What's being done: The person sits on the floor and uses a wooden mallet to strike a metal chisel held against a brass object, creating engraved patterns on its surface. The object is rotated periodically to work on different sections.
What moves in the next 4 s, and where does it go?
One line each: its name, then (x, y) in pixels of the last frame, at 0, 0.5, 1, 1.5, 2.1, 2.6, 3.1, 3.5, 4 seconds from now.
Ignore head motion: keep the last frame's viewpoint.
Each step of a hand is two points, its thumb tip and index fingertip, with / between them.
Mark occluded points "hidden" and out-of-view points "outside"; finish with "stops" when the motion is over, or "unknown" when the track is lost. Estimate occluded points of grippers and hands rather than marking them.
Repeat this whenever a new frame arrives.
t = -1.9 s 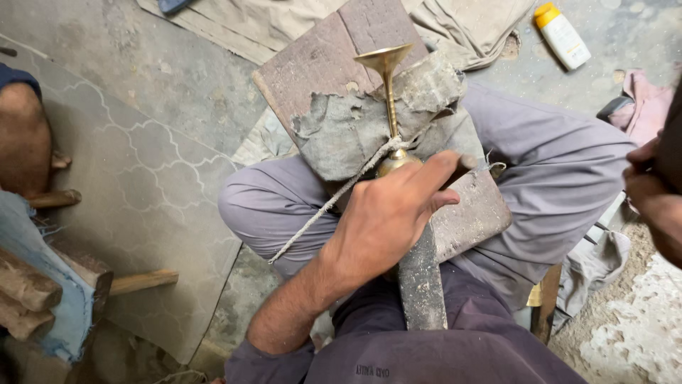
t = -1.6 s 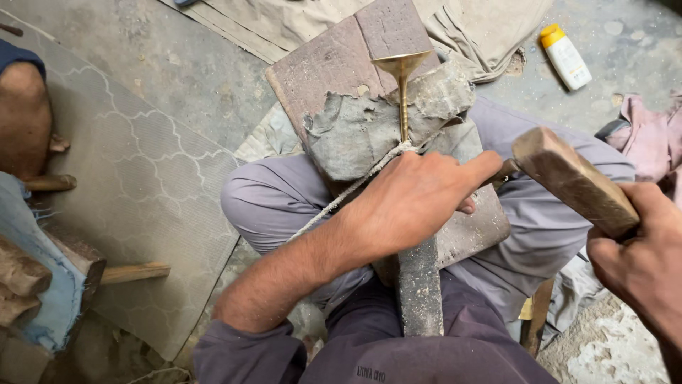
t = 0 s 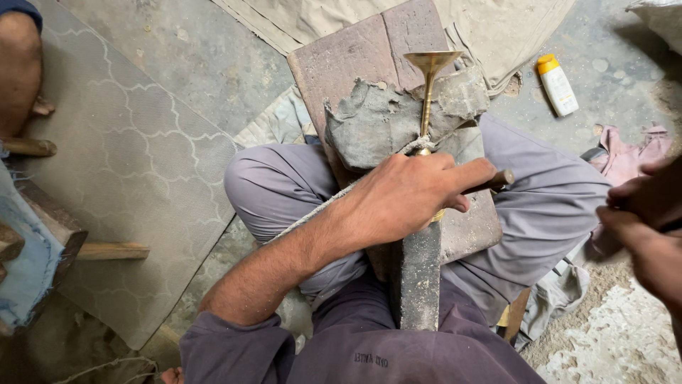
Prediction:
wooden mallet: (645, 208) (543, 129) (489, 159) (571, 170) (655, 227) (636, 165) (548, 165) (536, 160) (634, 162)
metal chisel: (490, 182) (414, 176) (396, 201) (435, 177) (499, 180) (486, 171) (439, 183) (430, 189) (471, 169)
left hand: (469, 204)/(489, 172) (437, 195)/(420, 164) (425, 199)/(410, 183) (450, 197)/(435, 172) (484, 205)/(509, 165) (476, 201)/(491, 155) (455, 197)/(446, 162) (450, 195)/(434, 163) (480, 194)/(485, 151)
right hand: (602, 218)/(612, 199) (603, 162)/(597, 135) (622, 169)/(593, 130) (635, 206)/(631, 195) (599, 238)/(637, 212) (606, 226)/(611, 206) (638, 192)/(637, 173) (643, 181)/(637, 143) (613, 227)/(638, 210)

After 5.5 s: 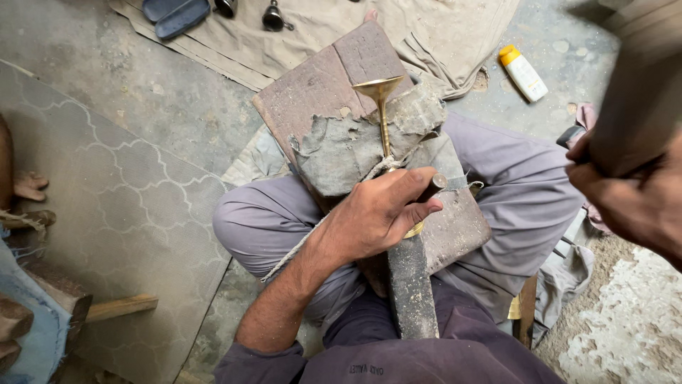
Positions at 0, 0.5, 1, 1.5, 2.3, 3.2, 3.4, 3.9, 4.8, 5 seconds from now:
wooden mallet: (639, 96) (532, 165) (576, 141) (654, 109) (511, 143) (472, 124) (422, 182) (431, 171) (420, 152) (426, 155)
metal chisel: (430, 190) (424, 196) (425, 191) (420, 189) (414, 200) (400, 208) (392, 215) (394, 210) (396, 207) (399, 207)
left hand: (438, 213)/(436, 180) (439, 213)/(439, 184) (435, 212)/(433, 181) (429, 210)/(429, 177) (428, 218)/(423, 193) (420, 226)/(408, 205) (418, 229)/(415, 205) (416, 230)/(414, 201) (412, 228)/(408, 200) (417, 229)/(414, 199)
right hand: (570, 162)/(571, 153) (582, 178)/(582, 150) (594, 190)/(595, 161) (574, 172)/(579, 133) (574, 198)/(562, 143) (514, 201)/(538, 171) (515, 182)/(528, 156) (541, 181)/(536, 153) (527, 179)/(528, 151) (522, 192)/(532, 167)

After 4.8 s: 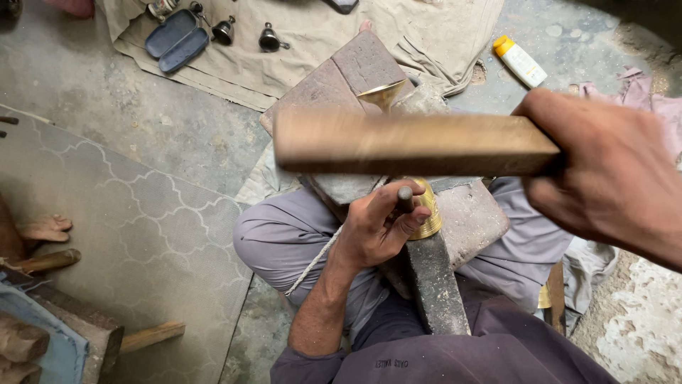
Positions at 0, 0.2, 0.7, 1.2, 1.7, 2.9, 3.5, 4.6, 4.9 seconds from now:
wooden mallet: (421, 144) (427, 146) (536, 143) (561, 173) (600, 122) (528, 157) (617, 115) (623, 93) (531, 121)
metal chisel: (405, 202) (408, 201) (353, 193) (463, 178) (475, 176) (476, 180) (473, 176) (466, 179) (466, 178)
brass goblet: (420, 194) (420, 194) (420, 194) (440, 169) (438, 160) (427, 164) stops
left hand: (423, 220)/(415, 193) (428, 220)/(421, 191) (370, 198)/(359, 181) (474, 207)/(466, 160) (473, 203)/(468, 172) (475, 206)/(465, 181) (474, 202)/(463, 175) stops
right hand: (530, 156)/(527, 129) (527, 169)/(533, 143) (552, 208)/(577, 192) (549, 229)/(577, 191) (551, 205)/(574, 184) (578, 201)/(585, 168) (569, 179)/(587, 145) (559, 172)/(569, 149) (570, 187)/(579, 144)

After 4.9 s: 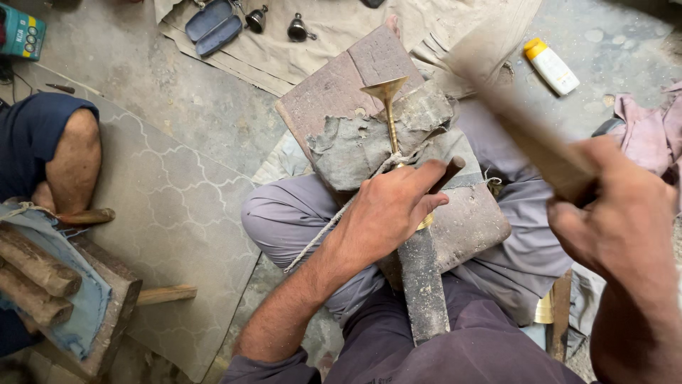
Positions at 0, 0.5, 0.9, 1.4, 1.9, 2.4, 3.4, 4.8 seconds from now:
wooden mallet: (527, 126) (627, 98) (510, 135) (485, 140) (473, 149) (480, 129) (485, 136) (490, 122)
metal chisel: (445, 176) (442, 178) (441, 179) (437, 177) (430, 185) (430, 176) (429, 181) (390, 188)
left hand: (446, 202)/(438, 173) (446, 202)/(437, 174) (446, 201)/(436, 175) (447, 202)/(437, 172) (446, 199)/(433, 178) (440, 199)/(427, 174) (442, 202)/(427, 177) (415, 197)/(402, 181)
right hand: (562, 198)/(575, 153) (553, 172)/(586, 139) (566, 171)/(571, 138) (573, 167)/(563, 137) (567, 153)/(570, 138) (570, 148)/(559, 122) (583, 143)/(571, 122) (566, 167)/(565, 124)

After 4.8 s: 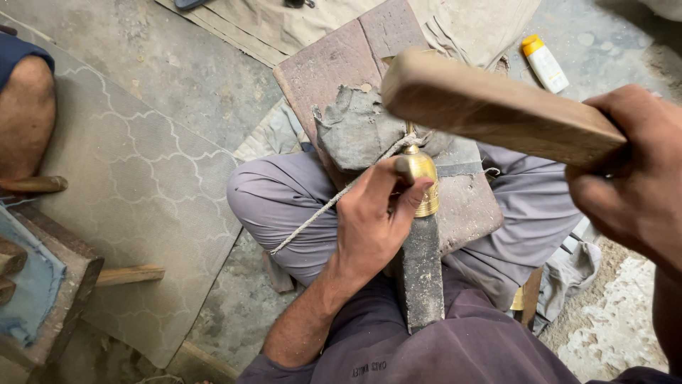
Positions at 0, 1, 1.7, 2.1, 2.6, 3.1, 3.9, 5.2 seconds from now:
wooden mallet: (506, 112) (452, 145) (455, 131) (441, 154) (442, 157) (439, 155) (430, 167) (515, 122)
metal chisel: (403, 173) (404, 181) (401, 180) (398, 190) (398, 193) (400, 191) hidden (382, 175)
left hand: (430, 184)/(415, 167) (429, 190)/(411, 180) (422, 195)/(402, 182) (422, 196)/(408, 178) (419, 193)/(404, 182) (422, 196)/(407, 183) (413, 196)/(398, 182) (399, 185)/(387, 158)
right hand: (577, 164)/(585, 121) (577, 147)/(559, 119) (567, 165)/(559, 117) (561, 162)/(553, 127) (563, 166)/(556, 129) (557, 155)/(552, 129) (549, 165)/(547, 132) (478, 200)/(502, 165)

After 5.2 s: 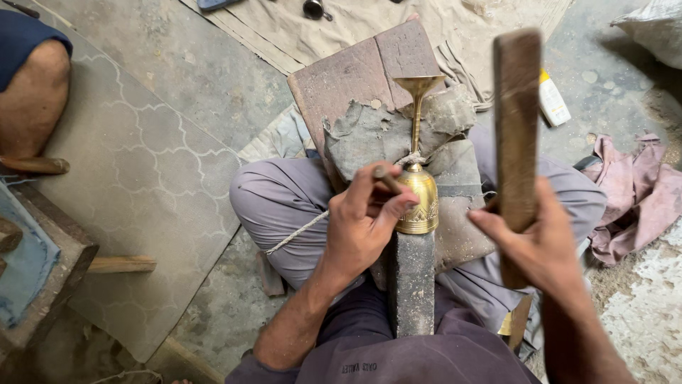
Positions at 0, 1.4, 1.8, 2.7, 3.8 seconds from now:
wooden mallet: (517, 149) (611, 83) (526, 140) (568, 91) (548, 169)
metal chisel: (393, 185) (417, 167) (423, 172) (424, 172) (435, 181)
left hand: (410, 196)/(399, 169) (438, 185)/(421, 161) (442, 191)/(426, 163) (443, 188)/(428, 164) (449, 190)/(440, 170)
right hand: (478, 218)/(501, 188) (601, 156)/(608, 108) (634, 146)/(606, 103) (636, 155)/(614, 107) (644, 183)/(621, 174)

